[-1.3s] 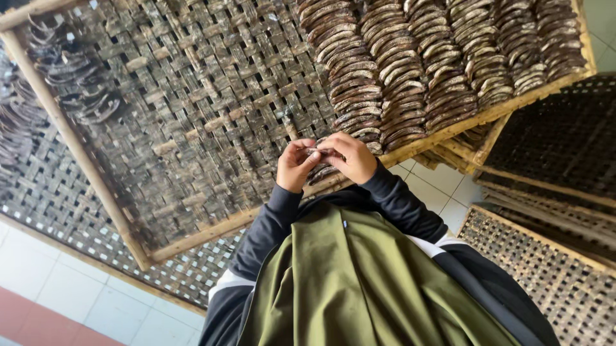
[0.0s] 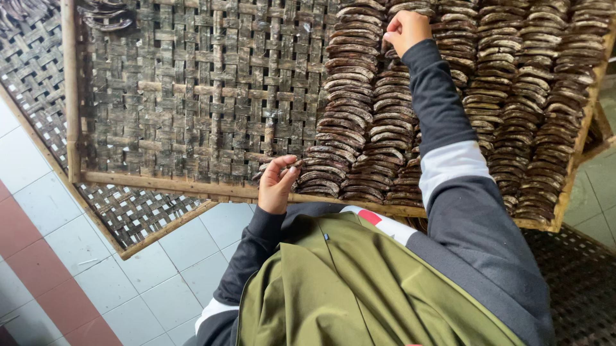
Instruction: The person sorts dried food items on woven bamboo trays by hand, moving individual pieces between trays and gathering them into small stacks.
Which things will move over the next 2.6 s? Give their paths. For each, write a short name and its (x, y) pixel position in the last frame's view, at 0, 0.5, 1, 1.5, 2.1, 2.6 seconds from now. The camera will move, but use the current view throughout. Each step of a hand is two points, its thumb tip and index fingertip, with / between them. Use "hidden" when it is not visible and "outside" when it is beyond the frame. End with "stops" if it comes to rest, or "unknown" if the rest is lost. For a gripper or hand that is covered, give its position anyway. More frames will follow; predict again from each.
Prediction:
dried banana slice: (293, 166) (353, 114) (395, 68) (400, 71) hidden hidden
left hand: (294, 168)/(292, 158) (319, 170)/(312, 154) (299, 167)/(293, 154) (294, 164)/(289, 151) (276, 153)/(270, 143) (173, 74)/(145, 47)
right hand: (385, 33)/(390, 30) (360, 109)/(357, 111) (397, 57)/(393, 59) (397, 58)/(399, 54) (402, 62)/(406, 56) (391, 106)/(398, 97)

